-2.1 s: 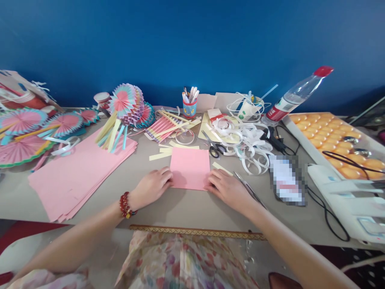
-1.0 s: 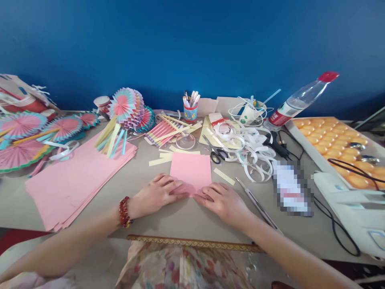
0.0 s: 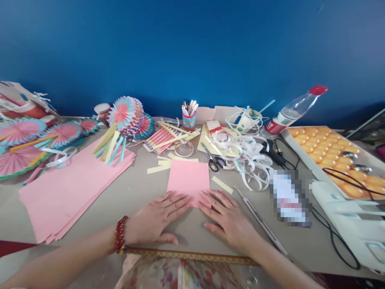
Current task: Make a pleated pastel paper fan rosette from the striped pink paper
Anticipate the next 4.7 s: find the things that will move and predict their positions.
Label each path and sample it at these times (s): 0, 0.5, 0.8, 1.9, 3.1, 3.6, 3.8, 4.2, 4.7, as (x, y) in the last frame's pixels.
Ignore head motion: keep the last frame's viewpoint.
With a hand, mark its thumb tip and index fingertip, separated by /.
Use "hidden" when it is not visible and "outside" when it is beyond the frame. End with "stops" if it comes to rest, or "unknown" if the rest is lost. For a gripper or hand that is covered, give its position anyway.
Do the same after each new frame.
left hand: (178, 246)/(191, 204) (172, 243)/(182, 200) (170, 227)/(179, 197) (170, 206)/(174, 218) (171, 208)/(175, 206) (175, 204)/(175, 205) (174, 202)/(174, 205) (174, 197)/(172, 201) (173, 197)/(172, 202)
right hand: (206, 224)/(199, 204) (211, 227)/(204, 202) (206, 211)/(200, 197) (190, 236)/(187, 214) (210, 212)/(204, 211) (209, 206)/(207, 210) (209, 204)/(208, 208) (205, 200)/(208, 205) (204, 199)/(208, 204)

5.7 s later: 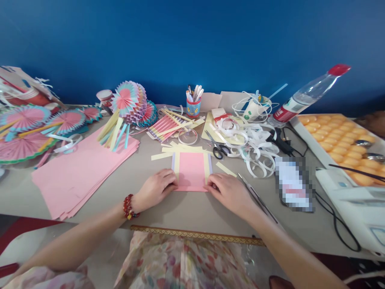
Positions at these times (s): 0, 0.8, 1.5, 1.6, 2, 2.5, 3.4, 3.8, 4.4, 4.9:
left hand: (177, 184)/(176, 188) (178, 184)/(175, 189) (177, 184)/(174, 190) (177, 184)/(174, 189) (177, 184)/(174, 190) (177, 184)/(174, 189) (184, 198)/(192, 192) (194, 219)/(196, 190) unknown
right hand: (207, 185)/(211, 189) (211, 185)/(213, 190) (211, 186)/(214, 190) (211, 187)/(214, 190) (211, 186)/(214, 191) (211, 186)/(213, 190) (211, 199)/(204, 195) (211, 204)/(203, 197) (207, 206)/(204, 192) (215, 203)/(206, 193)

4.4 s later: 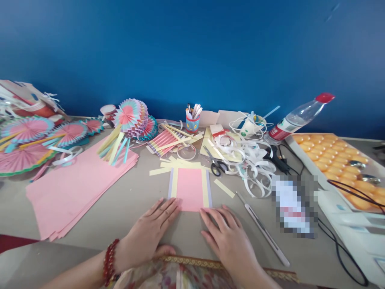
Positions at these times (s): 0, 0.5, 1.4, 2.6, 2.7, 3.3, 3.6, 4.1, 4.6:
pink paper with pastel striped edges: (190, 189) (190, 190) (190, 181) (192, 176) (190, 191) stops
right hand: (205, 228)/(201, 212) (213, 225)/(204, 214) (206, 208)/(202, 205) (216, 209)/(203, 203) (216, 213)/(205, 209) (208, 213)/(204, 216) (206, 209)/(203, 212) (203, 204)/(204, 208) (203, 204)/(205, 207)

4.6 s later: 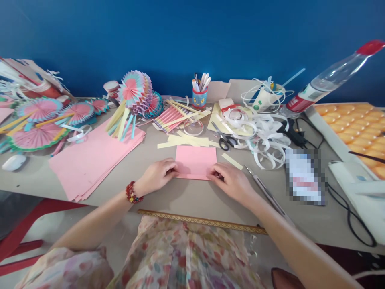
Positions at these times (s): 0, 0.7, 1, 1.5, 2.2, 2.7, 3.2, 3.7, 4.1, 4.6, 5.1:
left hand: (178, 172)/(176, 175) (178, 172)/(176, 175) (178, 172)/(177, 176) (178, 173)/(176, 177) (178, 173)/(176, 177) (178, 173)/(175, 177) (178, 172)/(179, 175) (178, 179)/(194, 177) (192, 205)/(202, 177) (182, 208)/(192, 175) (176, 203)/(184, 174)
right hand: (210, 175)/(212, 178) (211, 175)/(213, 178) (211, 175)/(213, 178) (212, 175)/(213, 178) (214, 176)/(217, 180) (213, 176)/(218, 180) (214, 177)/(211, 178) (212, 181)/(204, 178) (209, 188)/(202, 180) (218, 195)/(209, 179) (218, 194)/(211, 177)

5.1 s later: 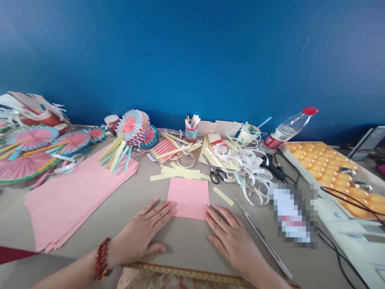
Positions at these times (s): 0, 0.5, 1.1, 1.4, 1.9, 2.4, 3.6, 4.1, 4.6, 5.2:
pink paper with pastel striped edges: (188, 198) (188, 197) (184, 199) (184, 185) (189, 200) (187, 197) stops
left hand: (166, 248)/(176, 211) (160, 228)/(167, 209) (183, 218)/(188, 232) (159, 198)/(168, 188) (181, 216)/(187, 210) (182, 217)/(184, 214) (175, 207)/(174, 211) (175, 203)/(173, 205) stops
right hand: (211, 234)/(203, 213) (212, 217)/(203, 215) (195, 239)/(192, 231) (198, 238)/(193, 226) (201, 230)/(198, 213) (198, 224)/(194, 217) (204, 214)/(202, 217) (204, 210)/(205, 214) stops

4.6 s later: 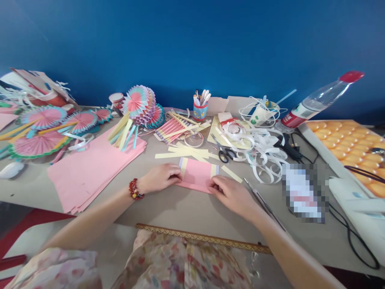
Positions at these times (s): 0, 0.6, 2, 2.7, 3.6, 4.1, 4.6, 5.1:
left hand: (182, 179)/(180, 183) (181, 179)/(179, 184) (180, 181)/(178, 185) (180, 181)/(178, 185) (180, 181)/(177, 185) (176, 182)/(188, 184) (178, 184)/(195, 189) (168, 185)/(186, 185)
right hand: (212, 187)/(212, 191) (212, 187)/(212, 190) (213, 187)/(215, 192) (213, 190)/(215, 194) (211, 191)/(215, 195) (214, 192)/(205, 189) (213, 198)/(198, 191) (227, 201)/(208, 193)

